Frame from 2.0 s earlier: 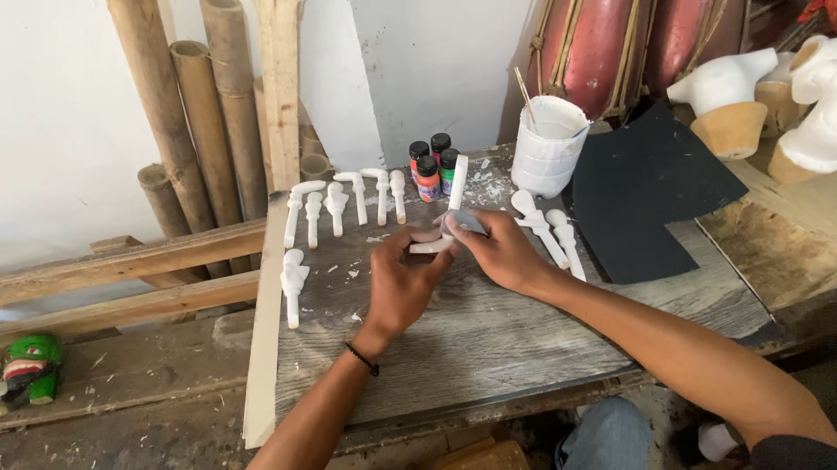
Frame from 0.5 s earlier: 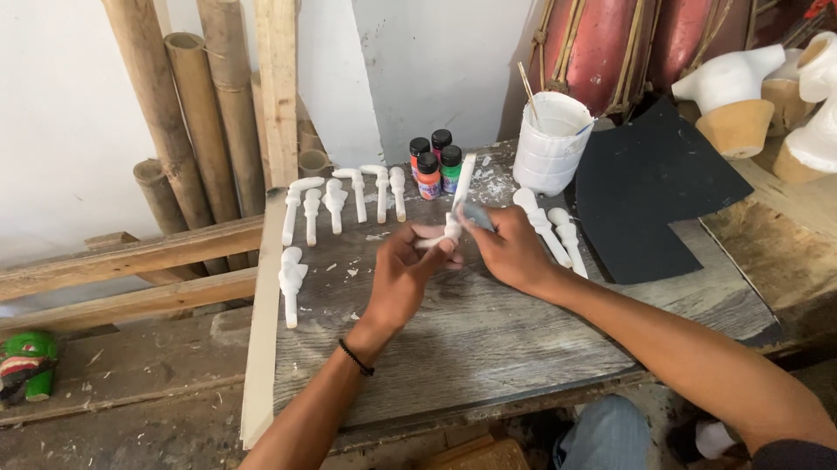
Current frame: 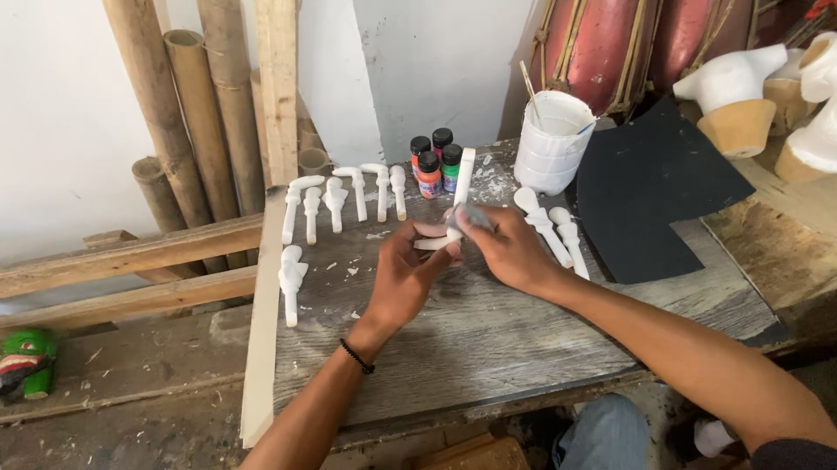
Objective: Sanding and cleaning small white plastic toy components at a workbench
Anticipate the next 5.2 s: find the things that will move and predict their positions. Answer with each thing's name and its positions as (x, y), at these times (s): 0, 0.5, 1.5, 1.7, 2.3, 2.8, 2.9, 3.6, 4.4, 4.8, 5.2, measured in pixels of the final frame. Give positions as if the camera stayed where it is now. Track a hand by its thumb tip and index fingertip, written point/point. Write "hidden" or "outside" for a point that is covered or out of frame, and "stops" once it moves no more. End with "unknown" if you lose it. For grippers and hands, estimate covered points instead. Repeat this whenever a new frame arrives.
white L-shaped toy arm piece: (459, 209) (459, 206) (452, 211) (453, 209) (446, 205) (458, 210) (458, 211) (452, 218) (462, 224) (461, 215) (434, 210)
small folded gray sandpaper: (473, 218) (474, 218) (475, 219) (472, 222) (471, 219) (460, 228) (461, 228) (495, 199) (490, 214) (487, 221) (493, 200)
left hand: (456, 245)/(450, 233) (463, 245)/(457, 231) (455, 243)/(457, 234) (459, 245)/(460, 232) (455, 241)/(447, 232) (462, 247)/(455, 246) (465, 244)/(456, 244) (437, 245)/(441, 230) (456, 244)/(450, 235) (452, 239)/(446, 222) (451, 237)/(431, 221)
right hand: (455, 218)/(474, 251) (450, 215)/(452, 233) (461, 217)/(466, 238) (442, 223)/(453, 240) (451, 216)/(443, 220) (450, 242)/(452, 244) (452, 242)/(458, 242) (480, 195)/(491, 223) (467, 206)/(490, 228) (464, 207)/(474, 221) (484, 200)/(479, 213)

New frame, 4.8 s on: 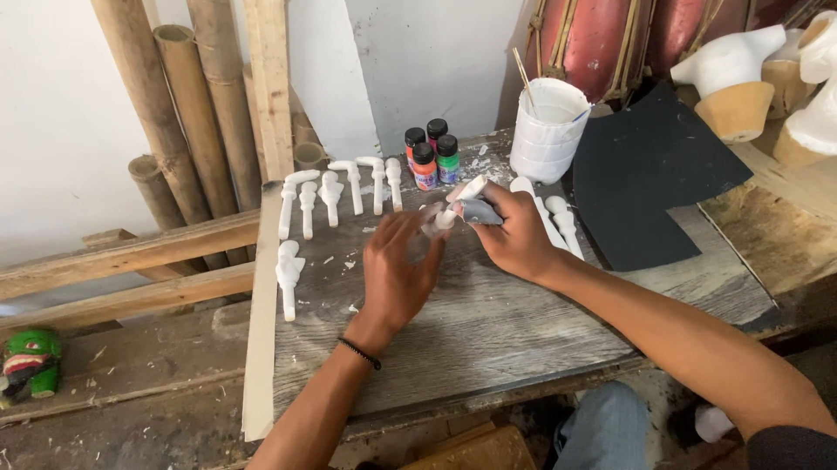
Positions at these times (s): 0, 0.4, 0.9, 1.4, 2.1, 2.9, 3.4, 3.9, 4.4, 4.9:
white L-shaped toy arm piece: (454, 206) (427, 203) (407, 218) (420, 225) (415, 226) (421, 229) (414, 219) (410, 217) (413, 228) (400, 221)
small folded gray sandpaper: (480, 211) (486, 191) (477, 194) (467, 210) (465, 219) (472, 212) (464, 221) (452, 228) (464, 220) (465, 220)
left hand: (445, 231)/(439, 214) (444, 229)/(424, 214) (431, 224)/(412, 205) (447, 234)/(435, 214) (442, 230)/(423, 216) (447, 231)/(437, 221) (435, 222)/(431, 217) (425, 219)/(419, 215) (445, 230)/(434, 214) (433, 223)/(415, 218)
right hand: (456, 199)/(467, 212) (477, 191)/(473, 205) (470, 195)/(462, 194) (453, 213)/(471, 222) (450, 223)/(469, 233) (453, 209)/(471, 227) (451, 230)/(469, 237) (441, 245)/(457, 250) (444, 225)/(459, 242) (439, 227)/(453, 246)

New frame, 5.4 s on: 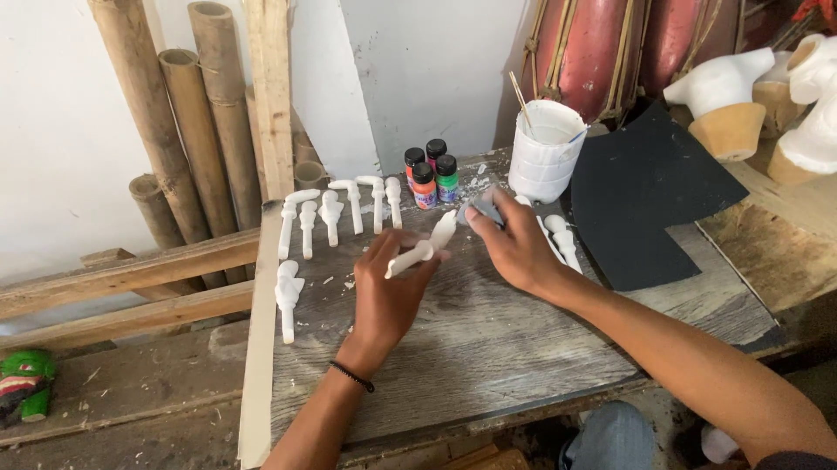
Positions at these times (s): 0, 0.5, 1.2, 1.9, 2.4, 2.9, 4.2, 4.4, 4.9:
white L-shaped toy arm piece: (420, 253) (417, 248) (439, 258) (439, 260) (444, 259) (442, 259) (409, 241) (395, 238) (385, 228)
small folded gray sandpaper: (483, 209) (458, 245) (459, 241) (459, 238) (472, 221) (455, 239) (472, 212) (458, 235) (449, 257)
left hand: (446, 254)/(424, 248) (451, 256)/(429, 256) (439, 256)/(434, 254) (439, 254)/(436, 253) (445, 259)/(439, 252) (436, 258)/(439, 251) (425, 247)/(418, 233) (423, 243)/(411, 226) (420, 230)/(423, 224)
right hand: (470, 207)/(482, 224) (455, 258)/(461, 265) (458, 257)/(467, 265) (452, 255)/(453, 269) (458, 227)/(477, 251) (442, 252)/(458, 266) (455, 214)/(468, 246) (440, 240)/(457, 260) (436, 267)/(448, 268)

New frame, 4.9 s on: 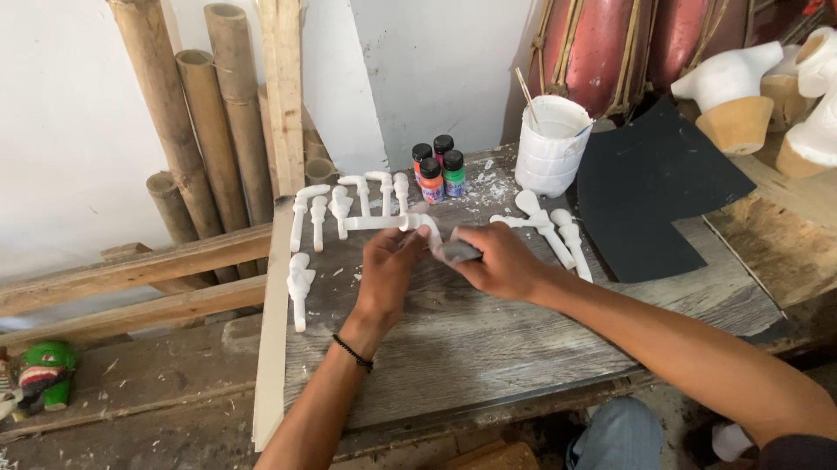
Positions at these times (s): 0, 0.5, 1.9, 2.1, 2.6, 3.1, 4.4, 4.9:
white L-shaped toy arm piece: (395, 222) (416, 218) (418, 211) (421, 213) (424, 212) (433, 217) stops
small folded gray sandpaper: (458, 251) (461, 239) (466, 238) (475, 226) (458, 240) stops
left hand: (429, 224)/(433, 219) (433, 236)/(442, 228) (427, 231)/(444, 221) (430, 235)/(446, 224) (430, 233)/(444, 219) (439, 238)/(451, 228) (434, 237)/(446, 224) (436, 240)/(449, 232)
right hand: (445, 260)/(456, 261) (447, 255)/(465, 262) (452, 245)/(457, 256) (458, 228)/(469, 250) (442, 249)/(452, 265) (451, 242)/(476, 262) (451, 257)/(466, 264) (461, 248)/(462, 252)

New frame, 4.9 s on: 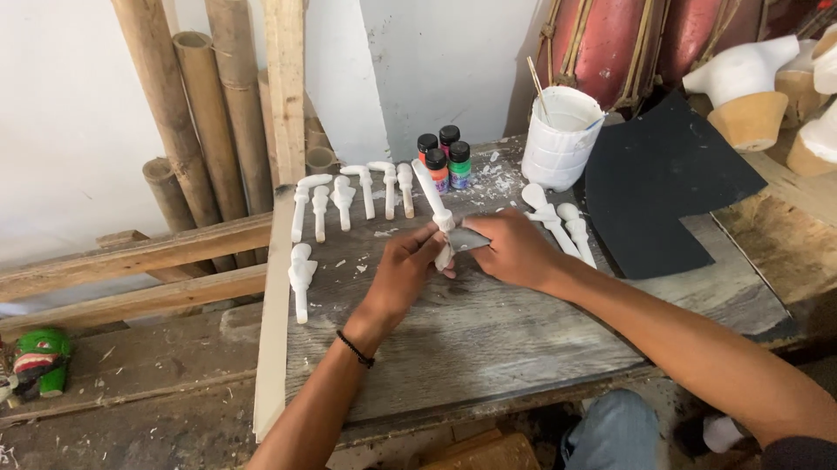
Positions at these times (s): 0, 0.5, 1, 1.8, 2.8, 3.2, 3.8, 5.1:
white L-shaped toy arm piece: (438, 210) (435, 209) (420, 200) (398, 211) (375, 205) (384, 198) (405, 206) (421, 233)
small folded gray sandpaper: (467, 240) (468, 241) (488, 200) (477, 206) (474, 218) (463, 205) (473, 221) (469, 237)
left hand: (444, 233)/(457, 224) (439, 232)/(453, 222) (434, 220)/(449, 213) (428, 227)/(433, 211) (410, 209)/(400, 201) (415, 213)/(391, 194) (441, 228)/(411, 200) (452, 230)/(432, 217)
right hand: (469, 242)/(470, 246) (464, 241)/(463, 256) (474, 207)/(475, 218) (475, 197)/(485, 213) (475, 215)/(483, 214) (468, 223)/(478, 217) (458, 226)/(464, 214) (462, 230)/(465, 226)

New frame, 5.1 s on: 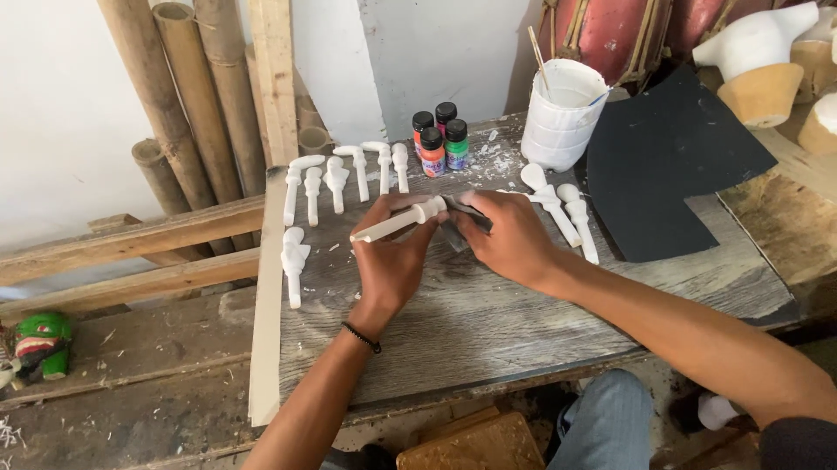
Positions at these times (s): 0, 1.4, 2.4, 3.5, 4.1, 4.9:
small folded gray sandpaper: (463, 221) (467, 220) (464, 221) (465, 218) (465, 218) (463, 202)
right hand: (456, 213)/(458, 209) (452, 216)/(455, 215) (446, 228)/(449, 228) (453, 220)/(449, 220) (450, 229)/(455, 227) (455, 210)/(456, 217)

